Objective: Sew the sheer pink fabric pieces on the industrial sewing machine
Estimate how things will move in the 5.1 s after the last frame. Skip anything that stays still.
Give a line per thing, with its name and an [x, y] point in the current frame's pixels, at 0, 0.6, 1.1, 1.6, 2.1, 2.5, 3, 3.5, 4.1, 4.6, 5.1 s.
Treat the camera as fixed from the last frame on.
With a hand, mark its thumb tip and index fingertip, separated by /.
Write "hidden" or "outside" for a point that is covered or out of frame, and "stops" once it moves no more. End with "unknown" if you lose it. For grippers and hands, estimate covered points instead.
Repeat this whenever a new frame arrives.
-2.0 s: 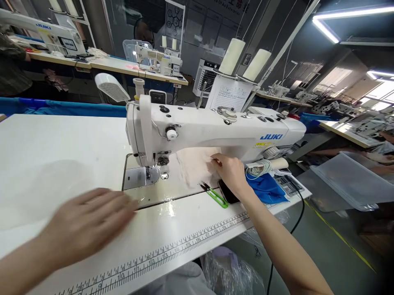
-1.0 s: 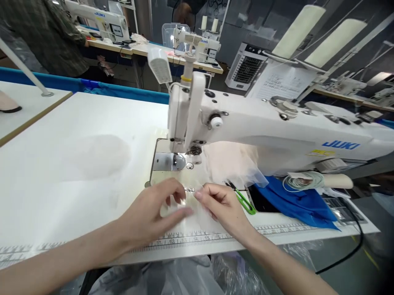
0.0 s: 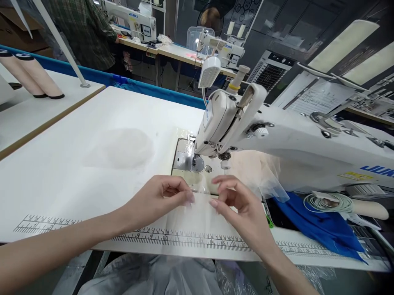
sheer pale pink fabric piece: [197, 215] [191, 207] [191, 210] [187, 218] [187, 208] [194, 197] [193, 195] [193, 195] [192, 200] [186, 205] [192, 189]
left hand: [195, 192]/[192, 204] [193, 190]/[198, 188] [185, 203]/[186, 203] [195, 197]/[183, 187] [197, 189]/[190, 188] [189, 181]/[193, 185] [187, 182]/[190, 185] [188, 183]/[190, 186] [191, 183]/[196, 181] [185, 189]/[183, 195] [189, 183]/[193, 180]
right hand: [206, 205]/[214, 204] [193, 203]/[189, 174] [200, 220]/[190, 182] [207, 213]/[187, 187] [200, 190]/[197, 188] [197, 182]/[198, 186] [199, 184]/[194, 181] [199, 186]/[196, 184] [202, 190]/[197, 189] [196, 186]/[195, 193] [197, 171]/[193, 175]

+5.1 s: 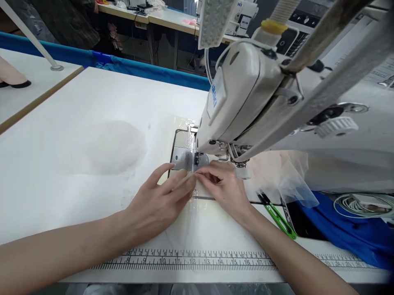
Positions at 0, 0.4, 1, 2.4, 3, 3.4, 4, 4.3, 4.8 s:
sheer pale pink fabric piece: [194, 197] [197, 192] [199, 189] [201, 181] [198, 183] [203, 174] [198, 185] [197, 181] [198, 175]
left hand: [189, 191]/[194, 186] [193, 195]/[199, 181] [193, 188]/[201, 174] [196, 182]/[199, 166] [185, 193]/[181, 198] [185, 174]/[193, 177] [192, 191]/[196, 191] [187, 196]/[198, 187] [191, 184]/[202, 175]
right hand: [199, 172]/[195, 177] [202, 174]/[196, 163] [216, 181]/[203, 171] [216, 174]/[203, 159] [213, 201]/[210, 208] [216, 180]/[209, 179] [209, 192]/[202, 193] [212, 191]/[200, 189] [212, 182]/[201, 182]

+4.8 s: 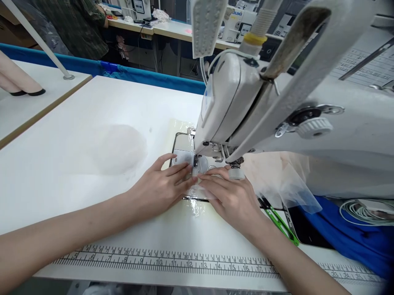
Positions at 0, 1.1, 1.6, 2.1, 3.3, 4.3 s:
sheer pale pink fabric piece: [196, 177] [196, 176] [195, 172] [194, 169] [193, 167] [195, 170]
left hand: [189, 186]/[200, 177] [186, 188]/[198, 183] [186, 183]/[198, 176] [185, 179]/[193, 175] [187, 169]/[195, 166] [194, 181]/[189, 173]
right hand: [210, 184]/[199, 184] [204, 187]/[197, 187] [206, 182]/[198, 182] [203, 181]/[198, 176] [202, 177]/[198, 169] [216, 176]/[201, 167]

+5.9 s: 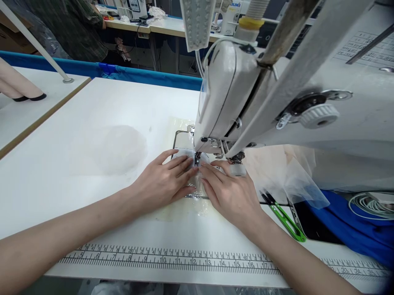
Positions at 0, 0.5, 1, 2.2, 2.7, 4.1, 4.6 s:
sheer pale pink fabric piece: [197, 171] [197, 170] [195, 174] [196, 173] [195, 174] [197, 167] [188, 168]
left hand: [196, 186]/[199, 168] [196, 184]/[199, 167] [192, 198]/[194, 183] [188, 188]/[197, 177] [191, 190]/[198, 178] [194, 177]/[194, 159] [197, 210]/[198, 199]
right hand: [207, 176]/[202, 165] [207, 175]/[202, 165] [204, 188]/[200, 181] [207, 185]/[198, 181] [205, 186]/[198, 181] [204, 176]/[203, 164] [209, 184]/[193, 174]

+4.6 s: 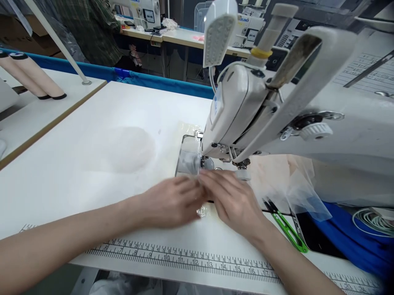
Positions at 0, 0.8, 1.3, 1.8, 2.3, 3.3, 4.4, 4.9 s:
sheer pale pink fabric piece: [195, 170] [198, 185] [198, 205] [197, 210] [197, 212] [200, 215] [204, 191] [204, 186]
left hand: [201, 212]/[203, 201] [189, 184]/[188, 189] [201, 199]/[198, 187] [193, 189]/[195, 190] [195, 186]/[198, 187] [197, 192]/[196, 197] [195, 195]/[202, 186] [200, 192]/[204, 181]
right hand: [214, 188]/[199, 177] [213, 194]/[205, 185] [202, 192]/[200, 196] [209, 191]/[204, 196] [209, 191]/[203, 189] [216, 201]/[210, 205] [216, 177]/[213, 169] [209, 183]/[207, 174]

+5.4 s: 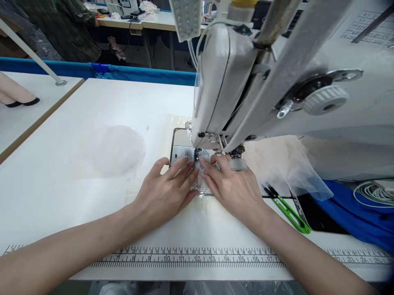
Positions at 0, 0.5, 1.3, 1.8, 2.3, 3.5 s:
sheer pale pink fabric piece: [199, 176] [199, 173] [202, 175] [206, 171] [205, 167] [198, 166]
left hand: [197, 184]/[197, 171] [197, 183]/[200, 169] [188, 183]/[198, 175] [190, 163]/[198, 166] [193, 165]/[197, 175] [190, 170]/[198, 164]
right hand: [205, 171]/[203, 164] [205, 170]/[202, 158] [214, 183]/[211, 189] [216, 167]/[208, 168] [214, 167]/[207, 168] [209, 170]/[200, 168]

